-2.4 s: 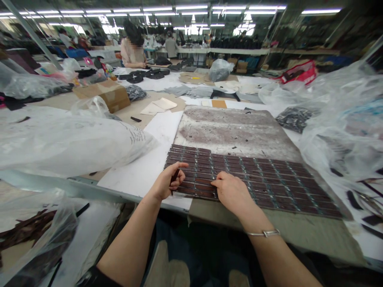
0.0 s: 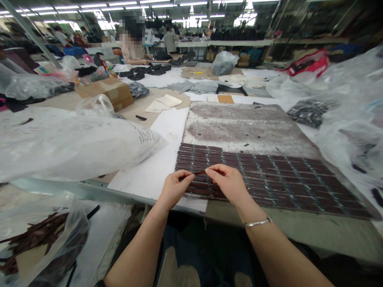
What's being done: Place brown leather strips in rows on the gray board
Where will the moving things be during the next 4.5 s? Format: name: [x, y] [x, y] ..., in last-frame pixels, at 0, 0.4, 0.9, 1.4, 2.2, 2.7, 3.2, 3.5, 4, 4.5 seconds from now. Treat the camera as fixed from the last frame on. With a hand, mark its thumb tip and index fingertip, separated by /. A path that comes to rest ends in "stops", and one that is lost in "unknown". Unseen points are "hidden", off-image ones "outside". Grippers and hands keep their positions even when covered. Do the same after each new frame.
small bunch of brown leather strips: hidden hidden hidden hidden hidden hidden [180, 186] [184, 193] [176, 194] hidden
brown leather strip: hidden hidden hidden hidden hidden hidden hidden hidden [193, 175] [185, 176]
left hand: [194, 175]/[194, 180] [193, 176]/[191, 181] [194, 175]/[191, 181] [194, 176]/[191, 181] [186, 180]/[192, 175] [188, 183]/[193, 179] [175, 163]/[192, 160] [181, 164]/[196, 164] [190, 175]/[188, 179] [180, 173]/[178, 174]
right hand: [208, 170]/[207, 173] [206, 176]/[208, 180] [208, 177]/[209, 181] [208, 177]/[209, 181] [214, 179]/[205, 177] [209, 181]/[205, 182] [198, 181]/[192, 174] [190, 182]/[189, 182] [198, 170]/[199, 175] [191, 177]/[191, 181]

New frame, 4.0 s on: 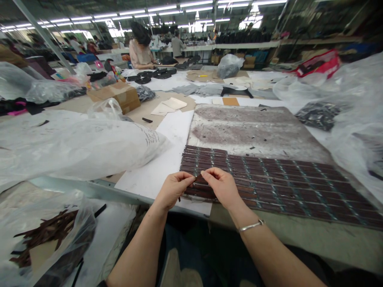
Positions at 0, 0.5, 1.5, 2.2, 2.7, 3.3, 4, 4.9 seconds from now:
brown leather strip: [198, 177] [189, 179] [190, 178] [188, 177] [187, 177] [186, 178] [185, 178] [190, 178]
left hand: [195, 177]/[192, 181] [184, 175]/[183, 176] [184, 176]/[183, 177] [173, 179]/[183, 177] [168, 176]/[174, 174] [173, 176]/[178, 180] [175, 177]/[179, 181] [178, 178]/[179, 181]
right hand: [203, 172]/[203, 178] [195, 179]/[195, 183] [197, 179]/[198, 182] [201, 179]/[197, 177] [196, 183]/[188, 181] [196, 184]/[187, 181] [194, 184]/[182, 180] [205, 175]/[198, 170]

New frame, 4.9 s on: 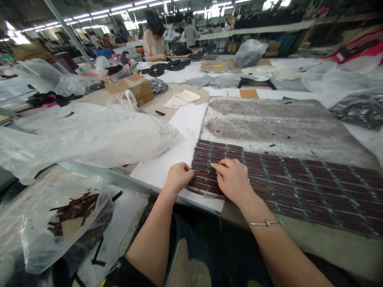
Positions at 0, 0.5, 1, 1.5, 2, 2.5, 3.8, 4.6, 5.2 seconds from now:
right hand: [219, 171]/[211, 165] [214, 174]/[210, 170] [213, 175]/[209, 172] [208, 176]/[207, 177] [212, 172]/[209, 175] [209, 176]/[208, 175] [211, 175]/[205, 173] [212, 179]/[204, 178] [212, 179]/[204, 178]

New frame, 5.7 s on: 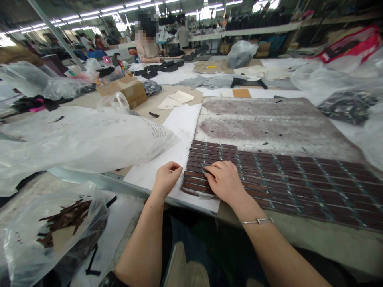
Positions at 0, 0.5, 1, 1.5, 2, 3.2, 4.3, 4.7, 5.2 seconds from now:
left hand: [181, 168]/[180, 171] [187, 176]/[195, 171] [189, 180]/[197, 176] [183, 174]/[190, 171] [179, 168]/[181, 172] [185, 174]/[186, 176] [181, 168]/[183, 170] [173, 158]/[180, 157] [169, 155]/[183, 156]
right hand: [208, 172]/[205, 170] [212, 172]/[205, 170] [211, 177]/[200, 176] [215, 174]/[203, 173] [207, 180]/[194, 177] [204, 180]/[194, 177] [217, 167]/[212, 163] [202, 174]/[198, 168] [193, 178]/[194, 184]

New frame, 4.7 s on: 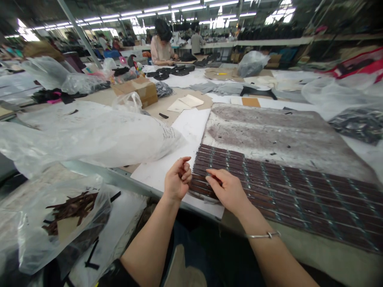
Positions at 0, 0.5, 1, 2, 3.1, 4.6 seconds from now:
brown leather strip: hidden [196, 178] [199, 170] stops
left hand: [183, 159]/[189, 159] [179, 157]/[192, 159] [198, 166]/[196, 169] [195, 167]/[193, 171] [187, 162]/[188, 169] [193, 172]/[197, 173]
right hand: [209, 178]/[205, 172] [200, 182]/[200, 187] [204, 172]/[206, 178] [207, 172]/[210, 178] [206, 172]/[210, 173] [210, 177]/[201, 175]

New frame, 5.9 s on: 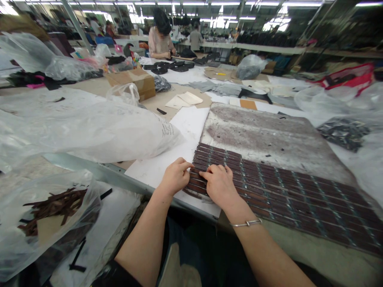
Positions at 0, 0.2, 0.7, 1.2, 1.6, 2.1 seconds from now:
right hand: [209, 177]/[199, 175] [210, 177]/[200, 174] [221, 175]/[211, 171] [215, 179]/[203, 174] [230, 182]/[221, 173] [231, 189]/[223, 183]

